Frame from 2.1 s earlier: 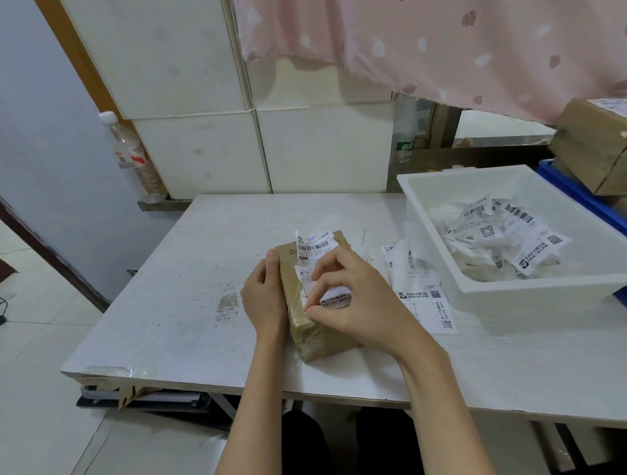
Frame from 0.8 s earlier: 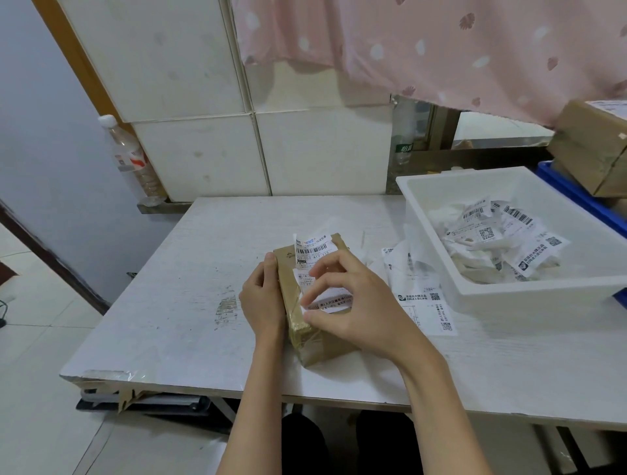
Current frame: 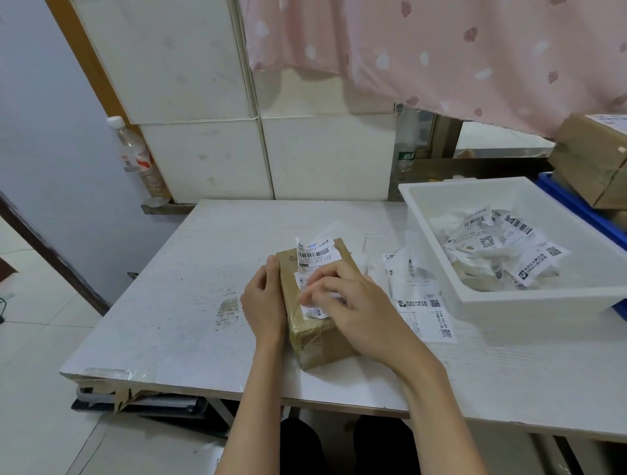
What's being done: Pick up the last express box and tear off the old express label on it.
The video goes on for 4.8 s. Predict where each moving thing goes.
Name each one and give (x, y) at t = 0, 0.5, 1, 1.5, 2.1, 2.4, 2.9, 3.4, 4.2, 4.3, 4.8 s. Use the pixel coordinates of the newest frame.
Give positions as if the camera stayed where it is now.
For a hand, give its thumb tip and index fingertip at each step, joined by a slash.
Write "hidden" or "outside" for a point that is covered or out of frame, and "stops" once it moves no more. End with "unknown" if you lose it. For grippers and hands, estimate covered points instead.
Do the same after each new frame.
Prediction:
right hand: (307, 291)/(295, 305) (309, 298)/(313, 304) (309, 305)/(309, 307) (315, 297)/(314, 302) (315, 294)/(317, 298) (311, 297)/(316, 301) (310, 295)/(314, 302) (312, 296)/(318, 291) (322, 292)/(324, 291) (320, 296)/(324, 288) (315, 292)/(321, 293)

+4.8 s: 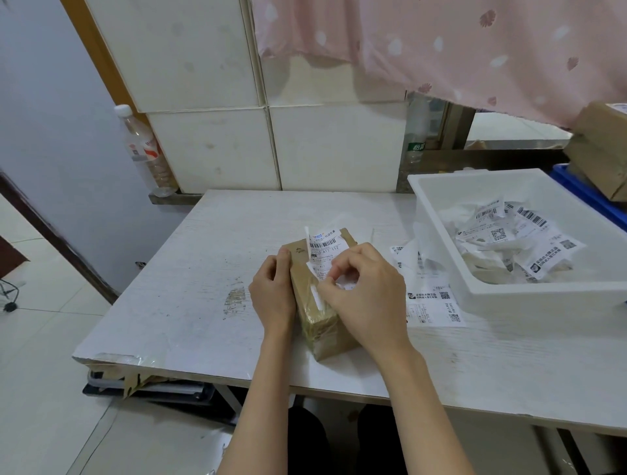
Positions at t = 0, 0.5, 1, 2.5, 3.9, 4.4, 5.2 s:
right hand: (324, 282)/(329, 283) (320, 284)/(327, 286) (323, 285)/(330, 287) (339, 283)/(345, 286) (349, 274)/(343, 280) (361, 282)/(352, 282) (349, 266)/(343, 270)

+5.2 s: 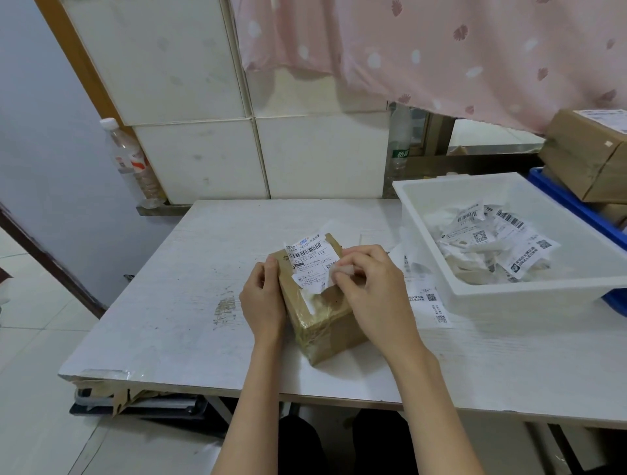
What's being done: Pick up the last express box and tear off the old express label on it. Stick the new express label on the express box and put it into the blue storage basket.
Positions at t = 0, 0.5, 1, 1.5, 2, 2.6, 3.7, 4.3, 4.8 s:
taped brown cardboard box: (318, 301) (319, 301) (320, 301) (319, 302) (320, 302) (323, 295) (277, 295) stops
crumpled old shipping label: (315, 265) (315, 268) (311, 259) (315, 259) (327, 254) (367, 234) (578, 209) (538, 259) (524, 259)
left hand: (268, 257)/(275, 286) (268, 257)/(276, 285) (268, 258)/(276, 285) (269, 258)/(275, 285) (267, 258)/(276, 285) (269, 254)/(281, 272) (432, 244)/(434, 256) stops
right hand: (336, 272)/(330, 277) (326, 293)/(317, 288) (324, 262)/(326, 267) (317, 275)/(323, 276) (338, 258)/(342, 262) (380, 233)/(383, 254) (616, 236)/outside (536, 261)/(545, 260) (543, 255)/(529, 250)

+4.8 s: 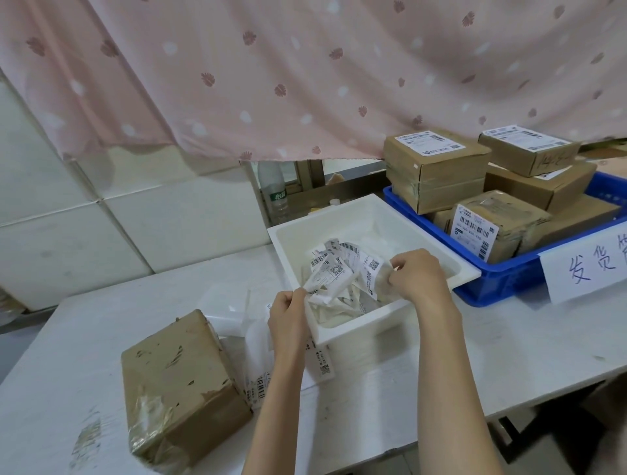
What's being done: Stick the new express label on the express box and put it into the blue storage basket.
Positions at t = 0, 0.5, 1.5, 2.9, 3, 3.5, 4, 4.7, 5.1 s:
smooth new shipping label: (315, 361) (315, 361) (273, 346) (246, 308) (242, 310) (251, 330) (244, 312) (257, 303) (253, 304)
left hand: (302, 291)/(304, 302) (280, 291)/(293, 302) (254, 333)/(262, 327) (246, 319)/(255, 319) (245, 325)/(254, 323) (249, 322)/(251, 323) (252, 319)/(251, 317) (247, 324)/(252, 319) (249, 318)/(251, 318)
right hand: (396, 273)/(386, 270) (400, 259)/(403, 223) (276, 349)/(283, 322) (251, 319)/(253, 328) (253, 317)/(251, 329) (259, 315)/(250, 329) (256, 312)/(247, 327) (257, 316)/(251, 321) (258, 319)/(250, 324)

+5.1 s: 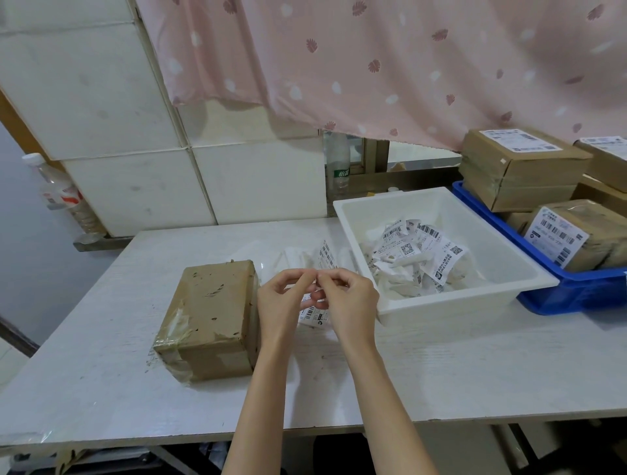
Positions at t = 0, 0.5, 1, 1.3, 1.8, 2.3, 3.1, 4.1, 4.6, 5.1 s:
smooth new shipping label: (325, 261) (323, 259) (323, 259) (307, 260) (313, 253) (334, 255) (363, 200) (298, 255) (311, 241) (316, 238)
translucent label backing sheet: hidden hidden hidden hidden (298, 267) (289, 269) (313, 279) hidden hidden hidden
left hand: (317, 274)/(317, 274) (316, 273)/(316, 276) (313, 275)/(315, 275) (310, 271)/(315, 272) (298, 277)/(306, 283) (289, 297)/(297, 287) (295, 303)/(310, 297) (313, 249)/(338, 256) (301, 250)/(313, 248) (308, 264)/(314, 280)
right hand: (324, 277)/(316, 280) (326, 275)/(313, 279) (325, 280)/(312, 276) (321, 276)/(313, 277) (334, 265)/(327, 271) (357, 248)/(347, 254) (413, 216)/(389, 218) (317, 251)/(312, 253) (338, 242)/(333, 267) (335, 253)/(336, 265)

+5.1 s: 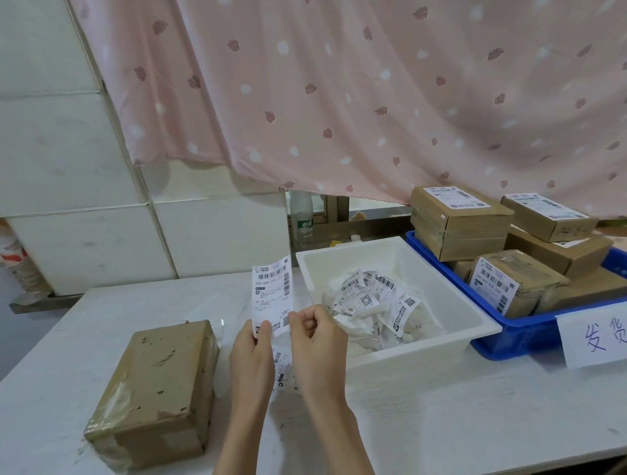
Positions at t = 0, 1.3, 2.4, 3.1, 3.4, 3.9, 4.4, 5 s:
taped brown cardboard box: (155, 395) (155, 395) (155, 395) (155, 395) (155, 395) (155, 395) (168, 402) (176, 397)
smooth new shipping label: (272, 296) (162, 325) (163, 369) (173, 367) (174, 365) (170, 366) stops
left hand: (265, 323)/(272, 339) (147, 356)/(142, 361) (142, 382)/(124, 405) (145, 355)/(161, 329) (147, 350)/(148, 326) (153, 359)/(143, 331) (161, 414)/(146, 347) (161, 406)/(125, 363)
right hand: (291, 311)/(292, 324) (188, 349)/(200, 356) (185, 381)/(193, 393) (149, 372)/(165, 331) (158, 362)/(190, 317) (157, 357)/(194, 313) (166, 404)/(194, 322) (174, 401)/(202, 329)

